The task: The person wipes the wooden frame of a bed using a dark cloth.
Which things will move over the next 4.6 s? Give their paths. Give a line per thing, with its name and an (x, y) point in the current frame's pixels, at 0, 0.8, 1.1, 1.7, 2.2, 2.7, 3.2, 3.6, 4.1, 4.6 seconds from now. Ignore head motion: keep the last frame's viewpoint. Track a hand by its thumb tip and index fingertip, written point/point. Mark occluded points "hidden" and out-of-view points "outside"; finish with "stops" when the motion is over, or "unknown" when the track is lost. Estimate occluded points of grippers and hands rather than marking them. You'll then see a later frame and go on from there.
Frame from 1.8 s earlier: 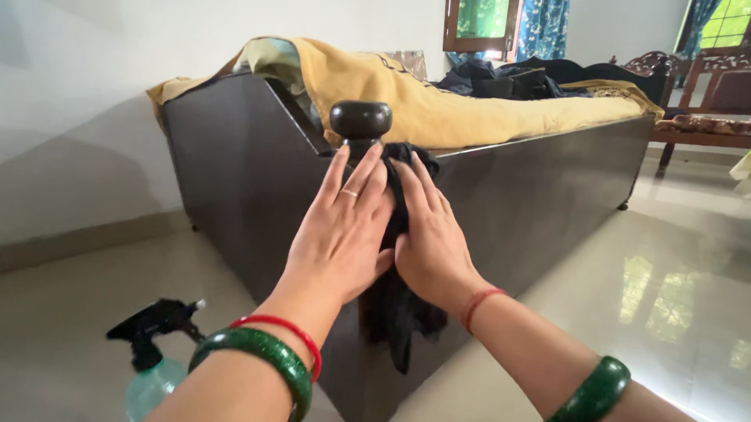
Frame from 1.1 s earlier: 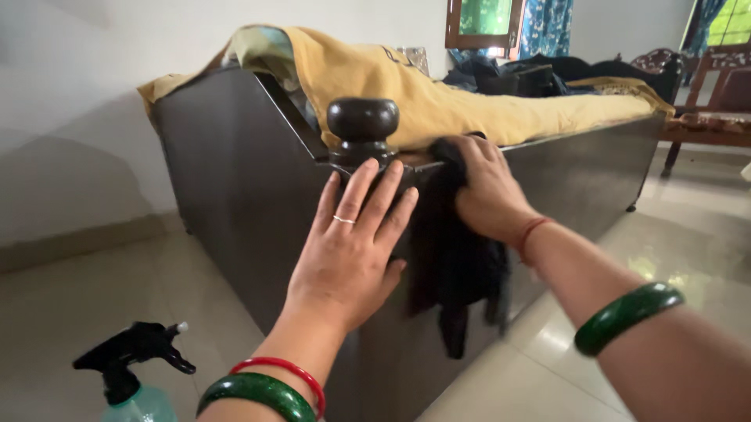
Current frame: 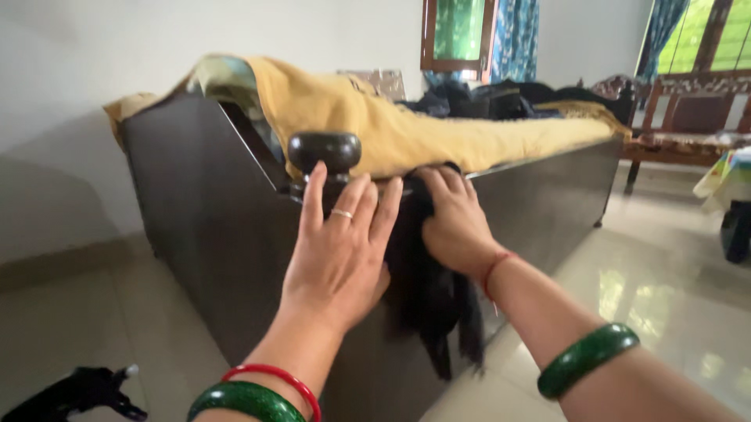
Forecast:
dark cleaning cloth: (432, 270) (434, 278) (359, 253) (293, 297) (294, 323) (321, 294) (306, 366) (316, 367) outside (293, 397)
left hand: (377, 250)/(393, 177) (404, 220)/(393, 162) (334, 122)/(299, 123) (234, 186)/(244, 170) (252, 193)/(293, 197) (183, 246)/(231, 253) (163, 313)/(213, 317) (152, 340)/(202, 345) (145, 387)/(196, 390) (136, 405)/(191, 406)
right hand: (436, 219)/(421, 168) (428, 189)/(390, 162) (365, 161)/(366, 107) (275, 191)/(271, 176) (276, 205)/(246, 144) (265, 227)/(250, 168) (268, 345)/(255, 330) (249, 315)/(219, 280) outside (230, 375)/(222, 347)

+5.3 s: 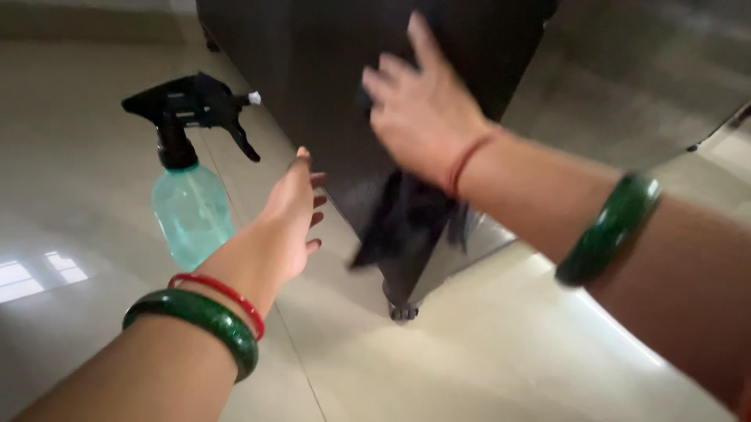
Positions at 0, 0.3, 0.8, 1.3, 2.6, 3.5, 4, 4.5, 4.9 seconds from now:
dark cleaning cloth: (411, 199) (411, 183) (407, 240) (378, 188) (483, 173) (484, 105) (486, 143) (466, 154) (476, 185)
left hand: (301, 156)/(327, 179) (293, 170)/(318, 193) (289, 169)/(305, 191) (291, 181)/(303, 206) (370, 89)/(387, 128) (431, 127)/(423, 152) (448, 136)/(470, 152) (436, 178)/(440, 184) (421, 187)/(416, 207)
right hand: (390, 127)/(389, 115) (366, 139)/(378, 81) (390, 192)/(389, 185) (352, 173)/(349, 106) (498, 149)/(479, 127) (510, 85)/outside (498, 125)/(574, 61) (507, 133)/(593, 92) (551, 141)/(589, 107)

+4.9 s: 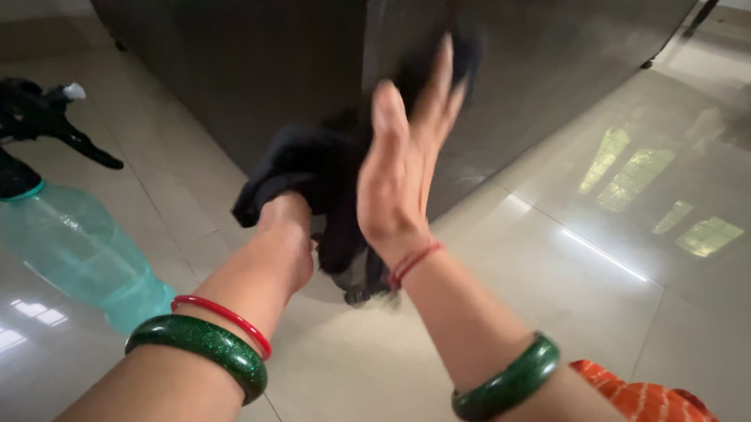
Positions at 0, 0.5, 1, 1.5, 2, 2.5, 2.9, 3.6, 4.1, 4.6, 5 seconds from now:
dark cleaning cloth: (340, 164) (365, 128) (337, 174) (383, 50) outside (402, 45) (425, 29) outside outside outside outside
left hand: (290, 176)/(300, 199) (319, 134)/(265, 118) (332, 116)/(332, 145) outside outside outside/(304, 13) outside/(299, 3) outside unknown
right hand: (386, 97)/(430, 50) (475, 49)/(510, 19) (364, 134)/(434, 101) outside outside outside outside outside unknown

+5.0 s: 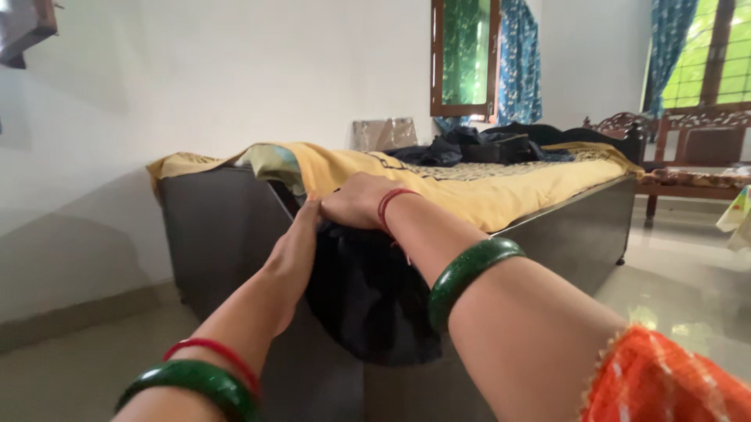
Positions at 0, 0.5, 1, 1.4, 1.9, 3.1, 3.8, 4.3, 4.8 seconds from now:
dark cleaning cloth: (370, 287) (382, 321) (378, 291) (391, 320) (382, 303) (479, 320) (478, 325) (445, 355) (443, 367)
left hand: (312, 202)/(316, 219) (321, 191)/(337, 227) (327, 204)/(343, 224) (320, 188)/(336, 222) (322, 226)/(329, 247) (405, 315)/(381, 284) (418, 317)/(393, 276) (422, 328)/(395, 285) (421, 328)/(404, 279)
right hand: (312, 211)/(344, 212) (335, 267)/(340, 231) (337, 234)/(354, 229) (346, 278)/(339, 255) (327, 254)/(354, 239) (460, 269)/(444, 233) (463, 291)/(448, 248) (440, 322)/(430, 271) (438, 349)/(449, 282)

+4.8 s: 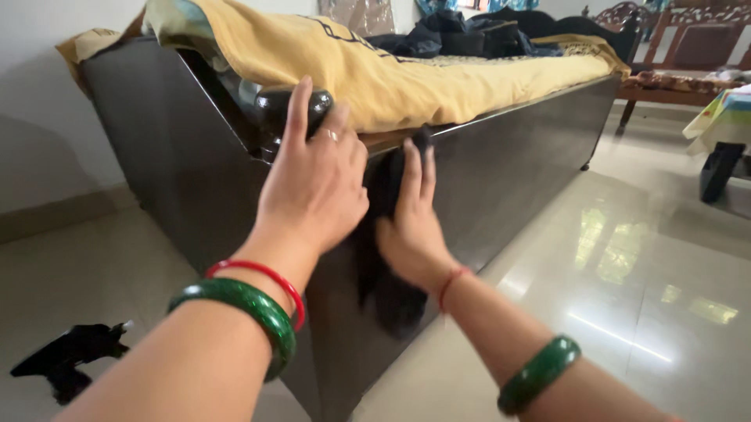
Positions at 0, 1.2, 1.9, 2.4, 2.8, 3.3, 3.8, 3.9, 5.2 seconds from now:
dark cleaning cloth: (391, 240) (385, 245) (394, 328) (388, 313) (381, 355) (395, 333) (363, 367) (354, 365) (286, 117)
left hand: (365, 195)/(348, 136) (371, 297)/(368, 254) (384, 287)/(397, 247) (383, 278)/(391, 246) (385, 280)/(393, 246) (389, 276)/(395, 244) (385, 271)/(393, 240) (379, 272)/(388, 240) (178, 192)/(233, 215)
right hand: (389, 222)/(409, 149) (396, 173)/(393, 174) (411, 262)/(377, 262) (414, 251)/(423, 239) (402, 292)/(369, 294) (411, 280)/(374, 279) (385, 317)/(358, 316) (377, 314)/(351, 310) (267, 197)/(230, 81)

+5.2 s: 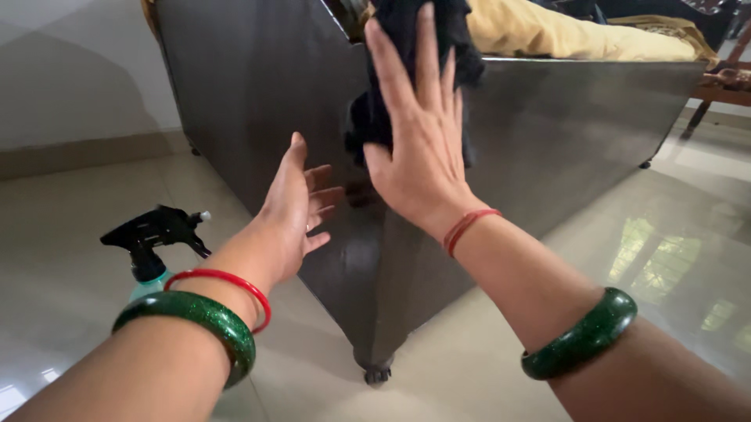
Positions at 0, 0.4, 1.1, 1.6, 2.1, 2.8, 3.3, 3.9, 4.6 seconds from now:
dark cleaning cloth: (411, 76) (402, 230) (444, 89) (403, 285) (384, 103) (361, 236) (382, 236) (415, 234) (527, 75)
left hand: (298, 140)/(330, 169) (289, 162)/(328, 192) (262, 160)/(297, 191) (259, 168)/(286, 200) (265, 176)/(284, 201) (279, 176)/(286, 196) (272, 155)/(285, 183) (281, 117)/(297, 153) (468, 33)/(431, 46)
right hand: (374, 152)/(373, 37) (379, 286)/(359, 219) (364, 126)/(351, 77) (355, 306)/(338, 276) (333, 115)/(329, 87) (345, 266)/(339, 244) unknown

